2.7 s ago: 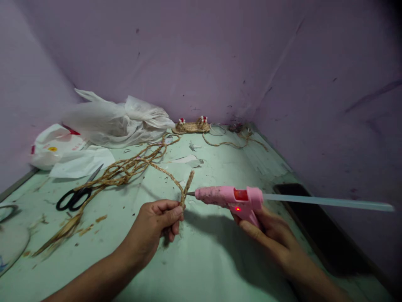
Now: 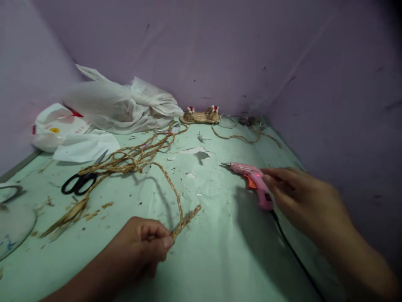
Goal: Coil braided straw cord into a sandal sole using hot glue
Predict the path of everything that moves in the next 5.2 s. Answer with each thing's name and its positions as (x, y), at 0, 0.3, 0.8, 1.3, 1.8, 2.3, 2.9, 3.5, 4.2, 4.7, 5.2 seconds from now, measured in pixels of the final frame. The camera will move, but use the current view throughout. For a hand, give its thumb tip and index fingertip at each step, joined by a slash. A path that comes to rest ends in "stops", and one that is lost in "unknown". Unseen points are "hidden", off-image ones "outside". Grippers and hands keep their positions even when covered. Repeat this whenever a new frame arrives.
pink hot glue gun: (255, 179) (261, 185) stops
braided straw cord: (183, 224) (173, 270) (182, 217) (177, 234) (170, 236) (168, 235) (184, 231) (182, 231) (188, 231) (190, 229) (191, 231)
left hand: (181, 238)/(167, 255) (157, 287)/(151, 287) (156, 231)/(150, 242) (167, 236)/(160, 248) (168, 234)/(147, 245) (153, 205)/(150, 213) (171, 230)/(175, 231) (169, 231)/(170, 242) (175, 232)/(182, 233) stops
right hand: (258, 179)/(254, 177) (167, 197)/(156, 202) (259, 176)/(253, 165) (195, 237)/(183, 222) (178, 238)/(173, 236) (177, 237)/(174, 236) (199, 240)/(194, 221) (190, 240)/(186, 227) (196, 236)/(193, 216) (208, 222)/(199, 223) (203, 239)/(196, 228)

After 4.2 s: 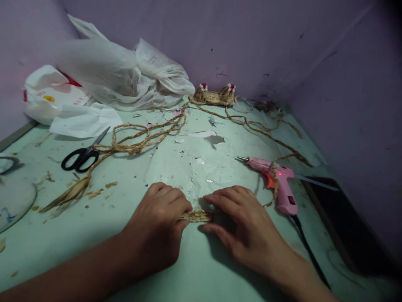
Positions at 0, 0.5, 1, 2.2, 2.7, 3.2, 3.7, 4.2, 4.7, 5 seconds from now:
braided straw cord: (197, 216) (200, 215) (201, 217) (183, 214) (188, 216) (186, 216) (199, 221) (197, 218) (196, 217) (199, 215)
left hand: (183, 216)/(190, 217) (183, 214)/(191, 218) (184, 215)/(191, 219) (180, 216)/(185, 218) (183, 216)/(187, 222) (185, 218)/(187, 221) (184, 221)/(187, 223) (181, 221)/(184, 225) (182, 220)/(186, 223) (188, 218)/(190, 217)
right hand: (206, 222)/(203, 202) (220, 209)/(208, 209) (213, 226)/(206, 214) (195, 219)/(188, 218) (196, 221)/(191, 220) (196, 222)/(190, 219) (216, 222)/(213, 210) (208, 216)/(203, 215) (208, 214)/(205, 213) (211, 210)/(207, 208)

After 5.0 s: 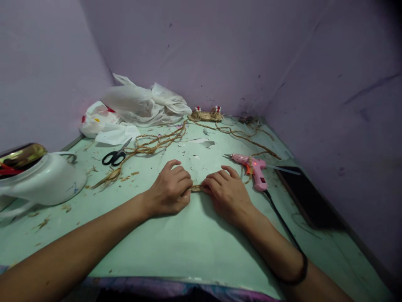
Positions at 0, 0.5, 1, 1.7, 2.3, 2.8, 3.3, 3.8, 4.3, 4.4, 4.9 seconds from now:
braided straw cord: (197, 189) (196, 176) (196, 184) (196, 183) (183, 161) stops
left hand: (189, 189)/(190, 190) (188, 179)/(189, 179) (186, 185)/(189, 188) (186, 185)/(189, 189) (179, 164)/(180, 166) stops
right hand: (205, 186)/(202, 186) (203, 177)/(200, 176) (204, 184)/(200, 184) (203, 181)/(199, 180) (204, 188)/(198, 183) (189, 223)/(182, 196) (187, 204)/(181, 203) (185, 214)/(168, 212) (177, 198)/(175, 197) (177, 197)/(175, 200) (181, 201)/(178, 198)

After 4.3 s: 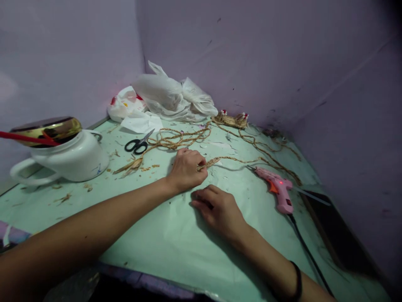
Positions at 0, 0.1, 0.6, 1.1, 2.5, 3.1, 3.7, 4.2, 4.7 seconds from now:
braided straw cord: (210, 163) (210, 163) (209, 162) (209, 161) (208, 162) (221, 182) (214, 192) (213, 169) (216, 169)
left hand: (203, 166)/(204, 168) (202, 166)/(204, 168) (201, 166)/(203, 167) (203, 166)/(204, 167) (203, 165)/(204, 166) (208, 186)/(213, 187) (206, 195)/(209, 197) (204, 172)/(208, 171) (206, 173)/(211, 172)
right hand: (197, 200)/(194, 198) (196, 199)/(193, 201) (200, 204)/(196, 200) (223, 196)/(229, 212) (207, 237)/(200, 243) (238, 189)/(234, 178) (220, 192)/(216, 189) (266, 183)/(264, 170) (259, 191)/(253, 182)

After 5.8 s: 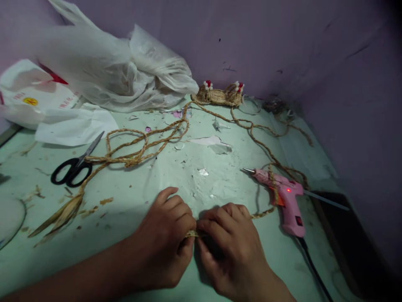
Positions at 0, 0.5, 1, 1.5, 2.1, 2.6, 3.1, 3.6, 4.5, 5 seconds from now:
pink hot glue gun: (285, 190) (285, 190) (285, 190) (285, 190) (285, 190) (285, 190) (285, 190) (285, 190) (285, 190) (276, 185)
braided straw cord: (194, 233) (184, 232) (184, 231) (201, 236) (203, 235) (209, 206) (197, 215) (192, 225) (196, 257) (148, 210)
left hand: (190, 237)/(192, 240) (173, 232)/(176, 234) (172, 228)/(175, 231) (185, 236)/(189, 240) (185, 246)/(193, 246) (171, 222)/(169, 197) (205, 236)/(201, 236) (191, 230)/(190, 223) (196, 279)/(185, 277) (163, 197)/(168, 193)
right hand: (202, 238)/(195, 231) (199, 236)/(193, 234) (197, 241)/(189, 241) (205, 239)/(201, 228) (212, 232)/(211, 232) (230, 221)/(227, 220) (211, 238)/(212, 244) (215, 251)/(214, 260) (222, 247)/(213, 238) (275, 208)/(285, 221)

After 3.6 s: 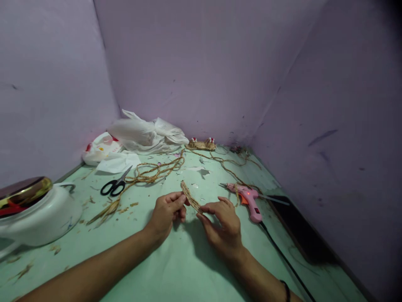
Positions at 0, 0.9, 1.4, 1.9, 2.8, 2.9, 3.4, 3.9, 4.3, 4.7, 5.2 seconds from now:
pink hot glue gun: (247, 195) (247, 195) (244, 193) (236, 169) (228, 199) (227, 199) (225, 201) (224, 201) (225, 201) (225, 200) (223, 203)
braided straw cord: (190, 198) (193, 214) (167, 195) (173, 196) (183, 197) (183, 197) (183, 198) (183, 197) (181, 196) (183, 197) (181, 203)
left hand: (189, 195)/(189, 203) (193, 224)/(188, 229) (175, 187)/(177, 187) unknown
right hand: (203, 213)/(201, 212) (206, 210)/(200, 202) (242, 204)/(249, 210) (232, 186)/(228, 178) (226, 214)/(222, 210) (226, 214)/(222, 211) (225, 216)/(223, 214) (223, 215)/(222, 214) (225, 215)/(224, 214) (225, 214)/(223, 211) (224, 216)/(223, 215)

